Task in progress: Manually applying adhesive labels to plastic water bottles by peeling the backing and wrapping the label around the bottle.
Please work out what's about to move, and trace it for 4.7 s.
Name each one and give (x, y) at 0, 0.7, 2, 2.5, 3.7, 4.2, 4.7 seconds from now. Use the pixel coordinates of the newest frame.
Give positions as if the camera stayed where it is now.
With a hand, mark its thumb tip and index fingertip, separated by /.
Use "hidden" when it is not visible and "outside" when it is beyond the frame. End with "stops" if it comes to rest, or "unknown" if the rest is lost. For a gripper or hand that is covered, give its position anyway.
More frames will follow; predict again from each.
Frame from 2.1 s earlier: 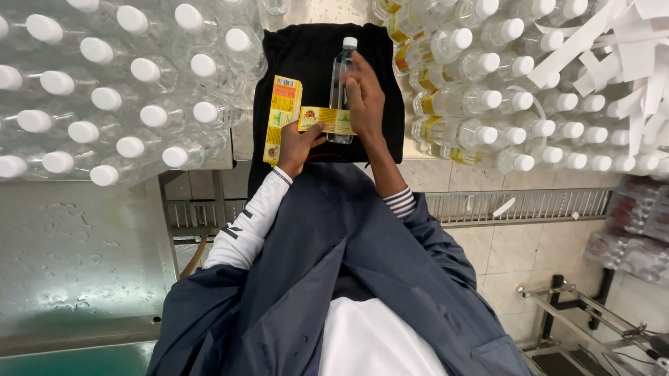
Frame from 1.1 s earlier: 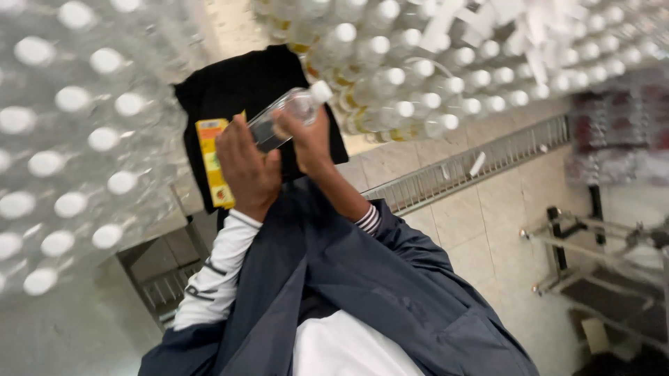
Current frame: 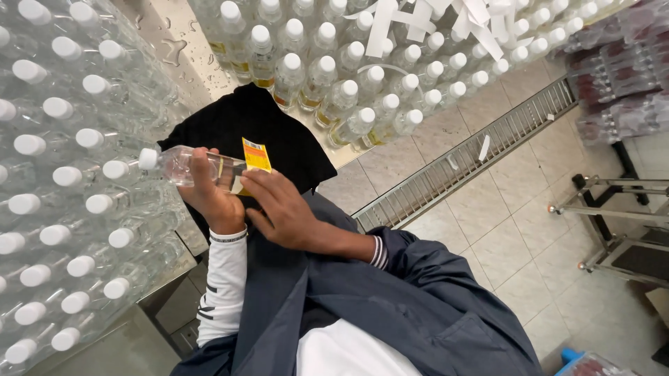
clear plastic water bottle with white cap: (204, 170) (254, 219) (306, 109) (315, 110) stops
yellow adhesive label: (252, 167) (280, 243) hidden (305, 122) stops
clear plastic water bottle with white cap: hidden hidden hidden (129, 231) (154, 241) (201, 170) (251, 160)
yellow adhesive label: hidden hidden hidden (203, 197) (191, 262) (207, 212) (202, 209)
left hand: (201, 151)/(190, 152) (259, 253)/(285, 207) (314, 122)/(293, 100) (281, 169)/(275, 160) (179, 268)/(182, 271) (193, 219)/(194, 221) (185, 215)/(185, 216)
right hand: (247, 205)/(241, 173) (267, 264)/(262, 244) (284, 176)/(288, 153) (293, 125)/(298, 110) (149, 252)/(142, 218) (206, 188)/(212, 156) (242, 164)/(265, 142)

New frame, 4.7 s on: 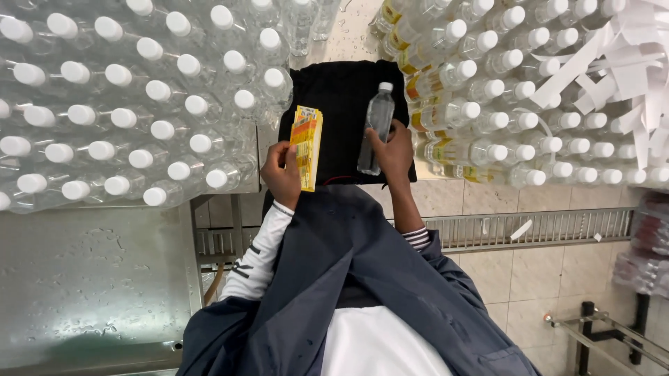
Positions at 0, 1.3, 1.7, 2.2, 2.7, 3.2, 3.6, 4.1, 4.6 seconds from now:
clear plastic water bottle with white cap: (376, 129) (355, 122) (362, 121) stops
yellow adhesive label: (306, 146) (339, 154) (359, 158) (369, 140) (329, 115) (329, 123) (317, 124) (330, 129) (333, 130)
left hand: (292, 144)/(291, 144) (333, 144)/(329, 142) (354, 149)/(344, 172) (362, 167)/(359, 164) (356, 147)/(352, 148) (360, 160)/(356, 156) (358, 159)/(354, 154) (372, 162)/(367, 159) (368, 160)/(368, 163)
right hand: (363, 128)/(388, 119) (357, 142)/(375, 121) (384, 151)/(363, 150) (384, 133)/(387, 118) (357, 160)/(373, 135) (355, 165)/(356, 152) (357, 161)/(357, 157) (373, 157)/(371, 151) (378, 154)/(372, 155)

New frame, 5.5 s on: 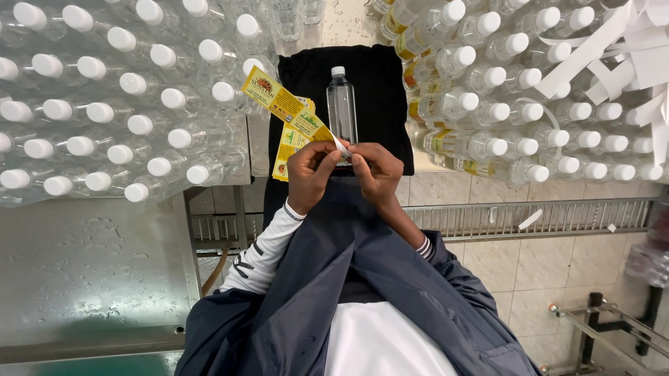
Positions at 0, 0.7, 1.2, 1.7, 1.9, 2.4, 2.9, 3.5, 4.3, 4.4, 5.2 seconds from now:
yellow adhesive label: (294, 111) (434, 124) (402, 118) (341, 115) (340, 113) (322, 110) (313, 119) (308, 119) (326, 121) (331, 127) (316, 126)
left hand: (344, 150)/(344, 149) (342, 164)/(346, 164) (372, 148)/(375, 148) (360, 143)/(357, 140) (359, 144)/(352, 143) (356, 142)/(345, 144) (349, 144)/(339, 146) (352, 146)/(342, 149) (336, 146)/(347, 142) (340, 154)/(347, 140) (349, 145)/(343, 148)
right hand: (353, 154)/(353, 145) (464, 134)/(451, 134) (389, 150)/(388, 148) (365, 165)/(380, 139) (362, 160)/(372, 140) (357, 161)/(360, 148) (365, 158)/(357, 142) (366, 154)/(355, 144) (355, 154)/(356, 137) (356, 148)/(357, 134) (358, 157)/(346, 138)

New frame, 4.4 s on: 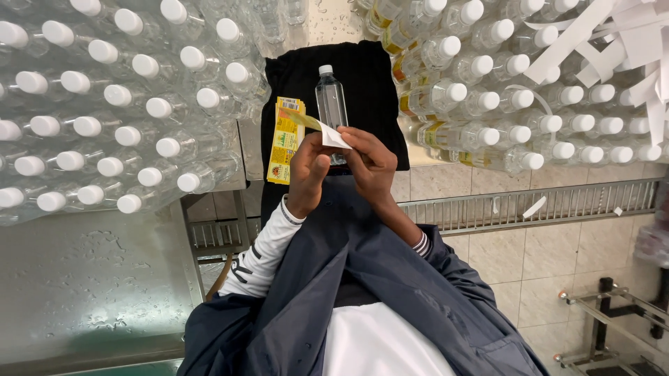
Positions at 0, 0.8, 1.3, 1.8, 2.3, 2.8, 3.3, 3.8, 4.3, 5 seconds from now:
yellow adhesive label: (317, 126) (301, 126) (296, 122) (298, 120) (327, 155) (313, 136) (323, 156) (318, 148) (367, 166) (325, 154)
white label backing paper: hidden hidden hidden hidden (429, 116) (644, 13) hidden hidden hidden hidden
left hand: (327, 153)/(334, 139) (336, 144)/(330, 147) (341, 149)/(333, 155) (338, 155)/(326, 161) (294, 179)/(300, 170) (316, 163)/(313, 153) (332, 166)/(332, 163) (330, 166)/(331, 164) (316, 156)/(325, 149) (331, 157)/(330, 129)
right hand: (343, 146)/(344, 132) (345, 156)/(332, 137) (348, 146)/(333, 142) (332, 159)/(330, 144) (483, 104)/(469, 108) (617, 59)/outside (328, 173)/(326, 159) (337, 159)/(335, 154) outside (340, 193)/(337, 154)

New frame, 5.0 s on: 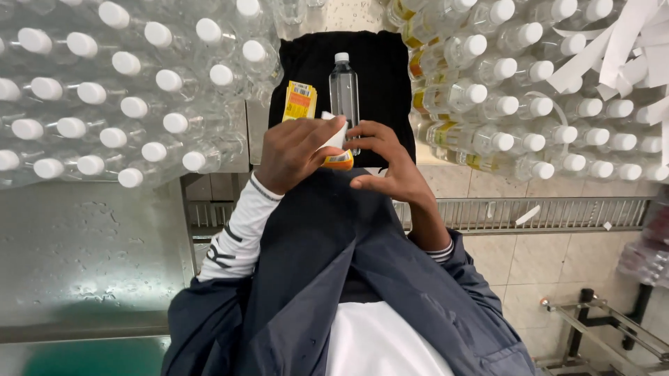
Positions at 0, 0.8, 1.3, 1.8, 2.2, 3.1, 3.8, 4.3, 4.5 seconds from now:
yellow adhesive label: (336, 146) (347, 140) (343, 124) (349, 134) stops
left hand: (342, 150)/(344, 122) (337, 163)/(334, 154) (314, 136)/(304, 129) (320, 134)/(317, 134) stops
right hand: (347, 187)/(347, 147) (370, 127)/(385, 109) (384, 126)/(394, 115) (388, 130)/(390, 132) (382, 130)/(383, 133) stops

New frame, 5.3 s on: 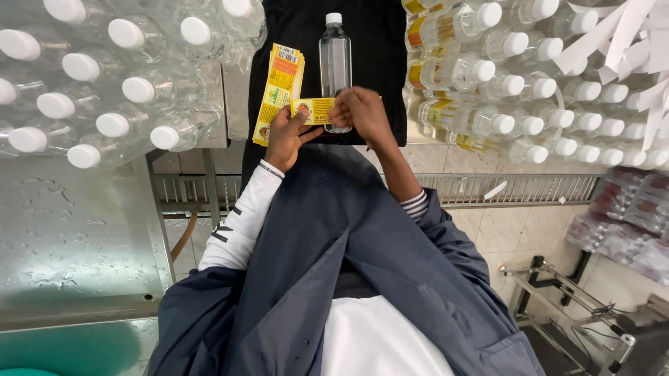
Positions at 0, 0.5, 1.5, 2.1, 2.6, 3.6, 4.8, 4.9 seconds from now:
clear plastic water bottle with white cap: (336, 73) (334, 71) (367, 70) (350, 112) (308, 68) (363, 166) (428, 174) (441, 165)
yellow adhesive label: (326, 111) (327, 108) (318, 69) (330, 153) (359, 89) hidden hidden (435, 149)
left hand: (308, 109)/(307, 108) (305, 110)/(305, 105) (358, 133)/(341, 94) (341, 85)/(380, 76) (306, 38)/(294, 33) (407, 223)/(436, 175) (459, 215)/(480, 170) (503, 249)/(512, 235)
right hand: (347, 96)/(335, 104) (342, 73)/(331, 82) (362, 55)/(407, 51) (339, 124)/(382, 76) (339, 138)/(354, 111) (348, 185)/(386, 120) (404, 171)/(418, 157) (427, 155)/(449, 153)

